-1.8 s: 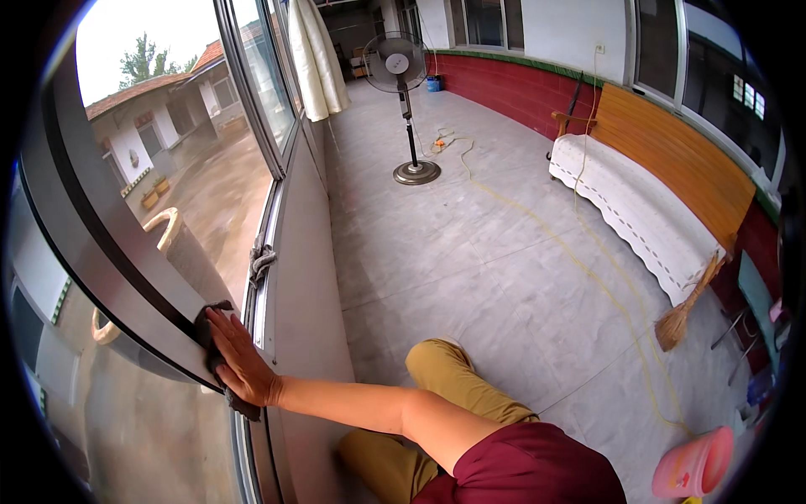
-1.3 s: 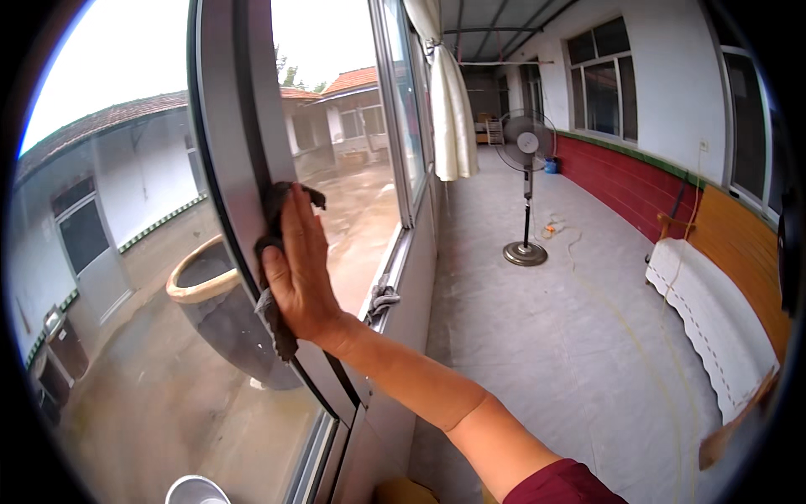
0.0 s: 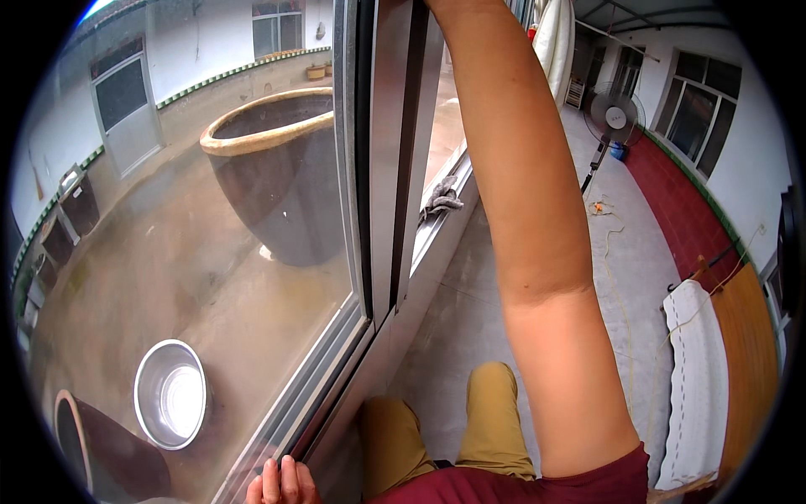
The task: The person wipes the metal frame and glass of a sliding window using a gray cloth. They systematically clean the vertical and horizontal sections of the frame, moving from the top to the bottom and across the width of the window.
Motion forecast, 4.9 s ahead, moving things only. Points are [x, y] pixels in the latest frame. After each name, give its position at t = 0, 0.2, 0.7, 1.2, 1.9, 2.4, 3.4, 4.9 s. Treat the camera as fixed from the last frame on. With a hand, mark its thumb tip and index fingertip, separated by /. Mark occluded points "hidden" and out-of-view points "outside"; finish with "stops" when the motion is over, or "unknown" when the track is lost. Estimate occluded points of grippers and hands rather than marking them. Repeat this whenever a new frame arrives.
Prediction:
gray cloth: outside [362, 51] [396, 217] [390, 290] [392, 15] hidden [398, 123] [353, 351]
left hand: [299, 477]/[301, 467] [296, 475]/[297, 466] [289, 473]/[293, 466] [294, 484]/[298, 476] [294, 500]/[283, 484] [295, 492]/[288, 484] [283, 493]/[283, 490] [354, 394]/[364, 357]
right hand: outside outside [392, 235]/[413, 185] [384, 301]/[407, 264] outside unknown

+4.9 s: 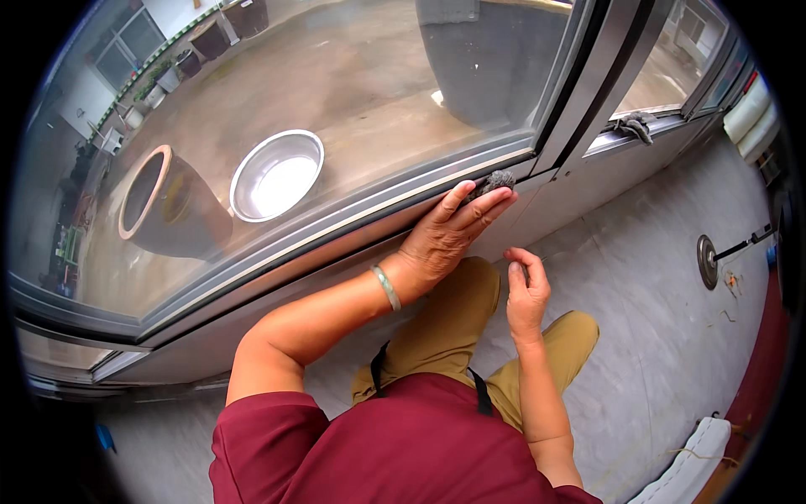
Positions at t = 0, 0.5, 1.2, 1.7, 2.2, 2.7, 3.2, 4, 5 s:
gray cloth: [492, 185] [271, 290] [161, 344] [256, 292] [413, 207] [533, 154] [479, 191] [165, 335] [361, 219]
left hand: [464, 228]/[499, 197] [290, 301]/[281, 290] [182, 345]/[159, 341] [271, 310]/[271, 293] [408, 242]/[426, 215] [514, 195]/[540, 170] [443, 232]/[468, 207] [184, 332]/[149, 337] [399, 244]/[375, 219]
right hand: [514, 264]/[511, 252] [449, 264]/[442, 259] [400, 287]/[391, 285] [400, 305]/[391, 300] [432, 311]/[426, 306] [463, 306]/[458, 299] [448, 316]/[442, 311] [386, 325]/[378, 323] [459, 305]/[452, 299]

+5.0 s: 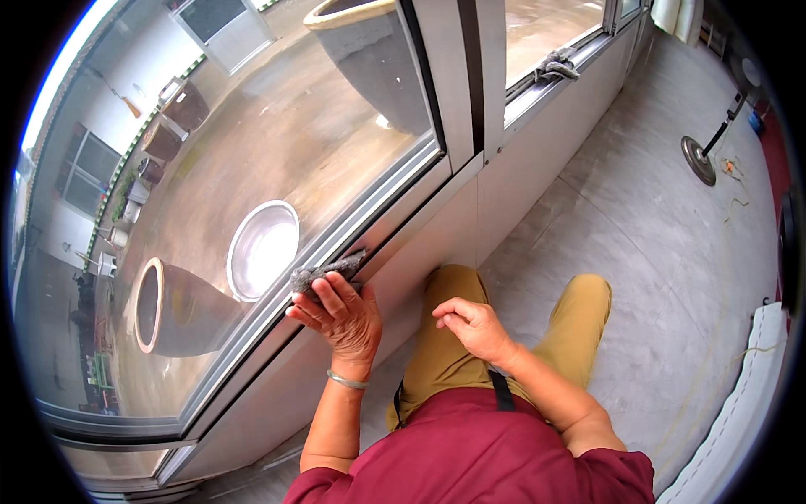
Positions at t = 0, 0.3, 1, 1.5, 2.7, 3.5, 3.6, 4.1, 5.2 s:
gray cloth: [322, 275] [408, 185] [453, 170] [497, 162] hidden hidden hidden hidden [492, 143]
left hand: [369, 283]/[329, 272] [439, 221]/[424, 183] [405, 236]/[401, 178] [300, 331]/[313, 321] [319, 332]/[313, 310] [315, 321]/[317, 304] [316, 324]/[317, 306] [308, 329]/[315, 319] [287, 343]/[280, 333]
right hand: [448, 317]/[439, 313] [480, 266]/[474, 255] [466, 179]/[474, 163] [534, 169]/[523, 153] unknown

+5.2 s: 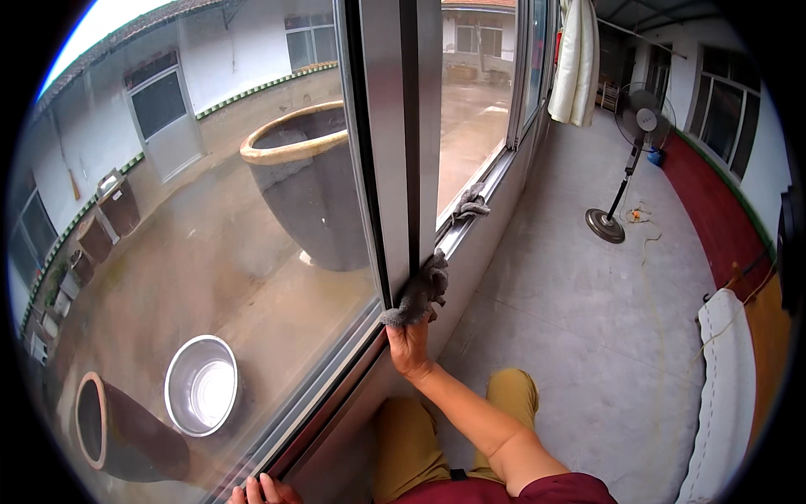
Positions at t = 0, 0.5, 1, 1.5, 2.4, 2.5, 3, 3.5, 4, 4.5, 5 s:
gray cloth: [421, 292] [418, 118] outside outside [444, 118] [395, 136] [407, 313] [374, 353] [339, 400] outside [335, 402]
left hand: [272, 482]/[265, 475] [283, 485]/[265, 471] [287, 480]/[276, 470] [287, 483]/[274, 473] [267, 481]/[262, 474] [266, 479]/[261, 474] [267, 480]/[264, 476] [386, 470]/[398, 466] [369, 487]/[378, 490] outside [293, 481]/[274, 471]
right hand: [385, 318]/[393, 290] [381, 153]/[401, 100] outside unknown

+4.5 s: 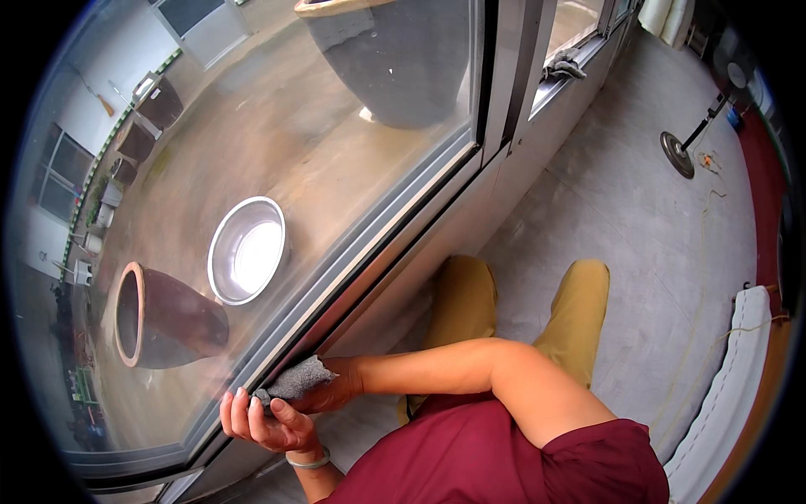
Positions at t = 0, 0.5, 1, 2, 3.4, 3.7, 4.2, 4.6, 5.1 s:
gray cloth: [295, 381] [398, 252] [499, 156] [496, 162] [534, 6] [516, 106] [514, 80] [519, 64] [511, 52]
left hand: [274, 400]/[256, 396] [336, 349]/[315, 336] [323, 334]/[322, 317] [301, 354]/[297, 345] [340, 336]/[336, 316] [339, 326]/[332, 302] [337, 334]/[353, 299] [327, 353]/[347, 320] [346, 373]/[353, 327]
right hand: [289, 411]/[284, 412] [389, 290]/[372, 275] [465, 175]/[475, 148] [468, 184]/[469, 153] [504, 24]/outside [487, 128]/[505, 94] [487, 103]/[505, 61] [499, 97]/[509, 47] [486, 78]/[479, 32]

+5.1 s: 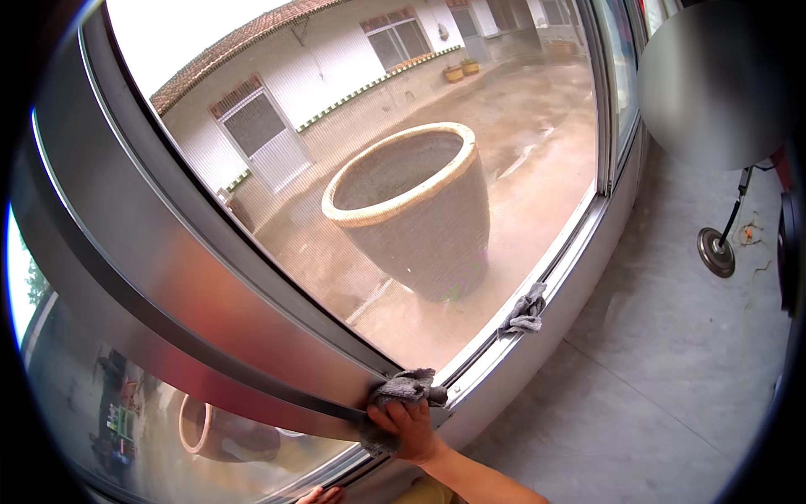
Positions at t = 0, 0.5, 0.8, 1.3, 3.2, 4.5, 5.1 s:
gray cloth: [399, 398] [352, 382] [259, 294] [88, 56] hidden [211, 226] [111, 35]
left hand: outside/[343, 494] outside/[357, 497] [207, 440]/[118, 393] [268, 372]/[175, 335] [272, 395]/[249, 357] [261, 380]/[239, 377] [247, 365]/[248, 354]
right hand: [370, 429]/[362, 405] [314, 416]/[303, 380] [225, 341]/[205, 280] unknown

